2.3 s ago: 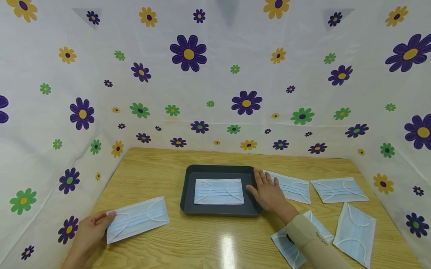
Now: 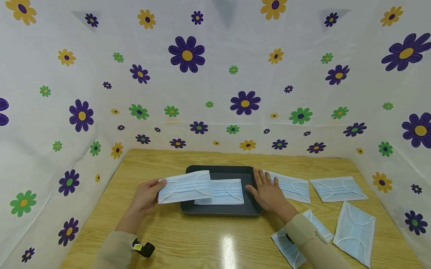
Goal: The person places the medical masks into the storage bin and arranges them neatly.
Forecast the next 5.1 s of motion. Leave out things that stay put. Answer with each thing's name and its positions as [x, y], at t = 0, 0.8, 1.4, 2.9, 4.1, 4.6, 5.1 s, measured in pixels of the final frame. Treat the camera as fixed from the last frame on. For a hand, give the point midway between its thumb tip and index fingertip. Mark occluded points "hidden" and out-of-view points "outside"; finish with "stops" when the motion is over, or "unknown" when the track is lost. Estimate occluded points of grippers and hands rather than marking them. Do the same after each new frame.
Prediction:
light blue medical mask: [185, 187] [205, 185] [215, 187] hidden [219, 191] stops
left hand: [169, 179] [189, 174] [200, 175] unknown

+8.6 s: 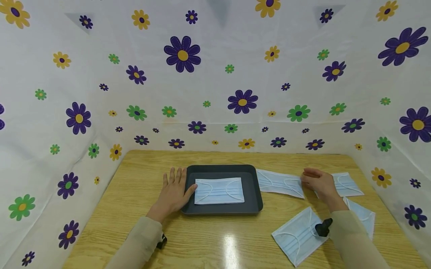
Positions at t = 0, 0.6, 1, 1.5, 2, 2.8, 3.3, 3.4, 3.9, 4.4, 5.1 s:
light blue medical mask: [280, 183] [281, 186] [281, 186] [282, 186] [285, 183] [280, 175] [264, 177] [261, 177] [246, 181] [237, 182] [226, 185]
right hand: [302, 172] [299, 173] [296, 175] [294, 176] [299, 174] [293, 166] [275, 167] [272, 167] [256, 169] [248, 169] [237, 173]

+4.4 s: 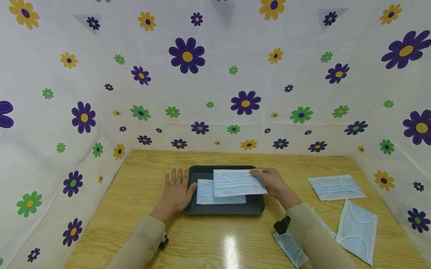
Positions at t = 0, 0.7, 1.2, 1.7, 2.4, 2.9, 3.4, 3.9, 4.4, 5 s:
light blue medical mask: [239, 182] [228, 186] [223, 188] [221, 189] stops
right hand: [250, 170] [239, 174] [235, 176] [232, 177] [232, 179] [236, 176] [243, 174] [251, 171] [281, 168] [313, 171]

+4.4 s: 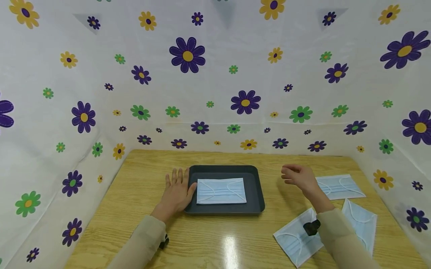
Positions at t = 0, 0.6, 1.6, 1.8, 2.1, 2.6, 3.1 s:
right hand: [281, 167] [313, 170] [349, 175] [353, 177] [356, 180] [355, 184] [354, 187]

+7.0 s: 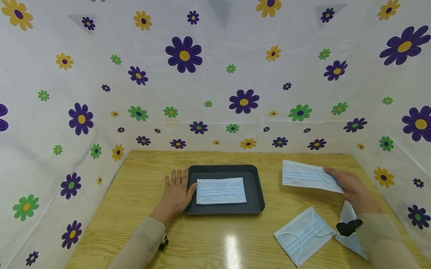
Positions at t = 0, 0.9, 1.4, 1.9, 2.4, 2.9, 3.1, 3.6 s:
light blue medical mask: [311, 176] [275, 175] [256, 179] [244, 181] [235, 182] [227, 184] [224, 185] [221, 185]
right hand: [326, 168] [285, 165] [267, 166] [256, 167] [247, 169] [239, 171] [236, 172] [234, 174]

